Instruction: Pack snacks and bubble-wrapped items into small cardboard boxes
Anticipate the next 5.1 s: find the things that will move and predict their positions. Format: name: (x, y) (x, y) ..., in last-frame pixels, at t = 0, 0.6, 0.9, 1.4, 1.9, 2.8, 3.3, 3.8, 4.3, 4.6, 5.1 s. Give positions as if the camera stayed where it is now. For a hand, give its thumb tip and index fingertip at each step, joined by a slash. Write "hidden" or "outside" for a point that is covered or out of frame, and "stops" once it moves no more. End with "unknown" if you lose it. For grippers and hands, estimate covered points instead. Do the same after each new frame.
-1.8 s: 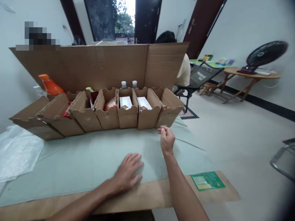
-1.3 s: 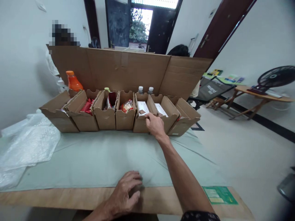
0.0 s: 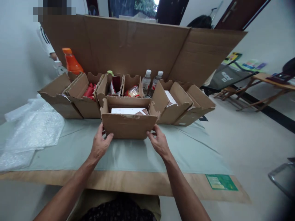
white carton with brown squares: (130, 112) (130, 112) (124, 113) (123, 113) (122, 110) stops
wide bubble wrap sheet: (39, 130) (39, 130) (39, 130) (39, 130) (39, 130) (39, 133) (116, 168) (115, 162) (115, 158) (119, 163) (124, 171)
right hand: (147, 132)/(146, 126) (136, 115)/(143, 120) (133, 117)/(136, 119) (135, 124)/(136, 117) (144, 136)/(145, 129) (131, 158)/(129, 152) (136, 176)/(137, 153) (134, 163)/(135, 166) (130, 152)/(133, 147) (135, 167)/(139, 153) (133, 188)/(130, 179)

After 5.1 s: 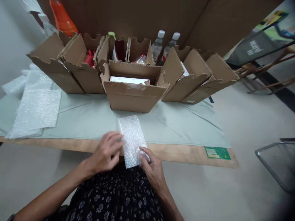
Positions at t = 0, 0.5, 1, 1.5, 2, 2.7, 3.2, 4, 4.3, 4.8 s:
wide bubble wrap sheet: (132, 141) (131, 133) (128, 131) (130, 129) (131, 131) (165, 69) (158, 79) (156, 84) stops
left hand: (119, 147)/(128, 140) (122, 146)/(125, 139) (123, 150)/(125, 139) (124, 131)/(126, 127) (132, 139)/(133, 133) (129, 127)/(131, 119) (129, 129)/(133, 126) (130, 130)/(135, 127) (130, 130)/(135, 127) (111, 114)/(103, 100)
right hand: (140, 154)/(138, 148) (149, 156)/(148, 146) (135, 147)/(127, 145) (135, 141)/(132, 133) (137, 139)/(135, 133) (174, 72)/(173, 66) (158, 77)/(160, 79) (156, 84)/(156, 85) (157, 85)/(156, 84) (182, 80)/(180, 77)

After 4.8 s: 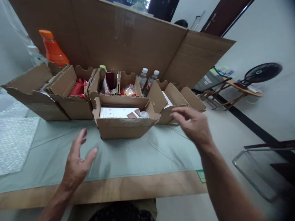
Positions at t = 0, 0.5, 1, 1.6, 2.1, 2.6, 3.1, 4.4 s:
cardboard box with white carton: (124, 120) (121, 140) (131, 153) (143, 142) (165, 131) (163, 126) (158, 120) (148, 96)
white carton with brown squares: (120, 113) (117, 137) (125, 148) (138, 129) (159, 123) (158, 119) (153, 111) (147, 92)
wide bubble wrap sheet: (144, 115) (148, 136) (160, 150) (161, 139) (164, 144) (161, 138) (154, 127) hidden
cardboard box with clear red snack bag: (129, 85) hidden hidden hidden hidden hidden hidden (128, 99)
left hand: (99, 147)/(90, 131) (104, 160)/(93, 140) (109, 171)/(99, 150) (118, 152)/(108, 134) (151, 156)/(144, 135) (147, 151)/(144, 133) (140, 143)/(138, 129) (127, 142)/(122, 132)
right hand: (166, 114)/(164, 110) (144, 154)/(148, 136) (158, 172)/(167, 152) (160, 170)/(169, 134) (155, 157)/(179, 148) (155, 152)/(174, 143) (153, 150)/(166, 139) (130, 106)/(128, 106)

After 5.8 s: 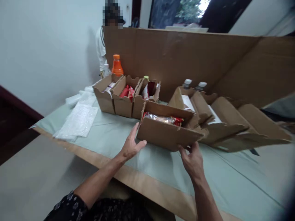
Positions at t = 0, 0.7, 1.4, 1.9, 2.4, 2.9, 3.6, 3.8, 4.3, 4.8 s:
short bubble wrap sheet: (82, 120) (86, 124) (139, 162) (144, 158) (144, 162) (143, 167) (142, 174) (143, 163) (140, 160) (145, 163)
left hand: (143, 142)/(138, 124) (89, 131)/(92, 132) (120, 172)/(128, 178) (129, 162)/(137, 155) (129, 158)/(134, 148) (127, 150)/(127, 151) (129, 197)/(142, 193) (133, 177)/(138, 173) (134, 175)/(138, 163) (135, 162)/(134, 162)
right hand: (179, 146)/(184, 142) (162, 169)/(160, 163) (158, 159)/(157, 153) (163, 170)/(161, 159) (183, 175)/(180, 167) (162, 170)/(162, 168) (158, 192)/(159, 183) (168, 200)/(169, 189) (146, 180)/(139, 172) (147, 172)/(146, 165)

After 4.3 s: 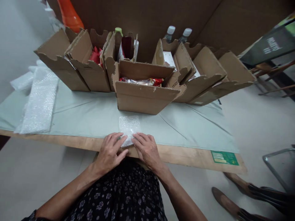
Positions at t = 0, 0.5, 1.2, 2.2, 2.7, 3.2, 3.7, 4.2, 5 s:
cardboard box with clear red snack bag: (145, 90) (145, 90) (145, 90) (147, 91) (148, 91) (137, 86) (134, 99) (129, 95) (146, 77)
short bubble wrap sheet: (129, 130) (133, 131) (139, 143) hidden hidden hidden hidden hidden (152, 67)
left hand: (124, 143)/(126, 133) (124, 133)/(123, 133) (135, 144)/(136, 123) (129, 93)/(136, 88) (121, 104)/(112, 87) (118, 113)/(109, 97) unknown
right hand: (136, 144)/(129, 140) (136, 138)/(134, 132) (141, 145)/(138, 137) unknown

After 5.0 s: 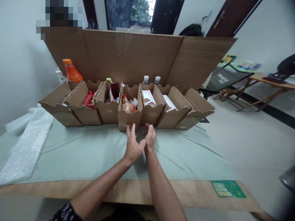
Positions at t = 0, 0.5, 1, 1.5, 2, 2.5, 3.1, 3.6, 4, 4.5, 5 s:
cardboard box with clear red snack bag: (130, 111) (130, 93) stops
short bubble wrap sheet: (135, 103) (132, 97) stops
cardboard box with red-white pouch: (109, 106) (108, 104) (101, 124) (123, 145) (134, 124) stops
long bubble wrap strip: (26, 145) (26, 145) (26, 145) (26, 145) (26, 145) (33, 144) (80, 150) (85, 150) (116, 157) (149, 163) (144, 162)
long bubble wrap strip: hidden hidden hidden hidden hidden hidden hidden hidden (88, 148) (87, 152) (56, 151)
thin bubble wrap strip: hidden hidden hidden hidden hidden hidden (19, 172) (6, 166) (19, 173) stops
left hand: (143, 140)/(134, 123) (111, 160)/(110, 147) (84, 163)/(77, 151) (101, 158)/(94, 141) (103, 148)/(99, 134) (36, 167)/(42, 165) (66, 177)/(67, 166) (45, 161)/(46, 153) (73, 159)/(73, 153) (64, 151)/(63, 150) (61, 146)/(48, 134)
right hand: (152, 124)/(144, 123) (117, 112)/(118, 100) (110, 140)/(108, 141) (139, 177)/(146, 152) (153, 149)/(157, 141) (144, 166)/(143, 160) (105, 157)/(104, 151) (108, 150)/(106, 149) (142, 151)/(141, 150) (183, 159)/(183, 158) (179, 155)/(182, 148)

